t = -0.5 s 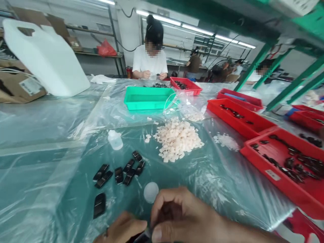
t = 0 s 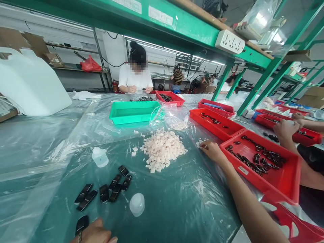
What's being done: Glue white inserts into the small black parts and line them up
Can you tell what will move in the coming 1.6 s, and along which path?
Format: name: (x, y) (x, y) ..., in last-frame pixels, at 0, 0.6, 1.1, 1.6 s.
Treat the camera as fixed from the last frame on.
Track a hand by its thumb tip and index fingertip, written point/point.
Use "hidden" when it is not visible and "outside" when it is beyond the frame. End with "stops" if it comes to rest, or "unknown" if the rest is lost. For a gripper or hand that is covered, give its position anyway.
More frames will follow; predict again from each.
small black plastic part: outside outside outside (98, 240)
small white insert: hidden hidden (90, 236) (101, 230)
right hand: (198, 145)/(198, 143) (193, 145)/(195, 144) (98, 236)/outside (114, 229)/(98, 236)

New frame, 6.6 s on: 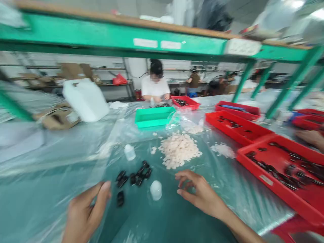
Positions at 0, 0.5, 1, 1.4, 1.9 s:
translucent glue bottle: (156, 190) (156, 191) (165, 177) (166, 179) (169, 181)
small black plastic part: (120, 198) (130, 186) (139, 176) (142, 178) (144, 180)
left hand: (112, 186)/(109, 204) (125, 200)/(123, 193) (144, 171)/(142, 173) (144, 177)/(148, 171) (145, 180)/(147, 174)
right hand: (180, 192)/(175, 181) (150, 200)/(152, 192) (162, 182)/(162, 173) (163, 182)/(157, 170) (165, 184)/(162, 172)

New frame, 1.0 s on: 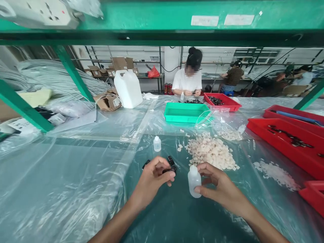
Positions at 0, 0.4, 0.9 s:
translucent glue bottle: (194, 182) (196, 184) (200, 188)
small black plastic part: (169, 171) (172, 175) (173, 178)
left hand: (176, 168)/(173, 169) (175, 174)/(180, 170) (174, 178)/(179, 173)
right hand: (193, 187)/(194, 177) (194, 188)/(189, 173) (196, 191)/(195, 176)

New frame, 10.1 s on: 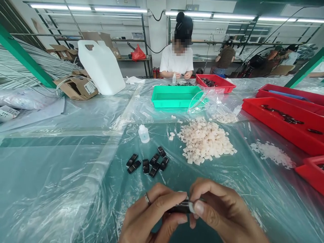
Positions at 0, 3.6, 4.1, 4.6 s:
small black plastic part: (180, 207) hidden hidden (156, 213)
small white insert: (191, 207) hidden (171, 209) (167, 210)

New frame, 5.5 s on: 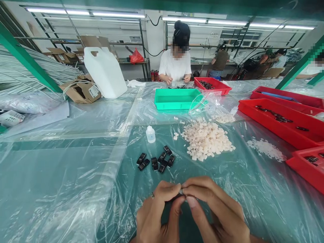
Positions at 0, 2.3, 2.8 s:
small black plastic part: (175, 197) hidden (261, 132)
right hand: (191, 198)/(183, 193) (202, 231)/(183, 201) (258, 127)/(258, 127)

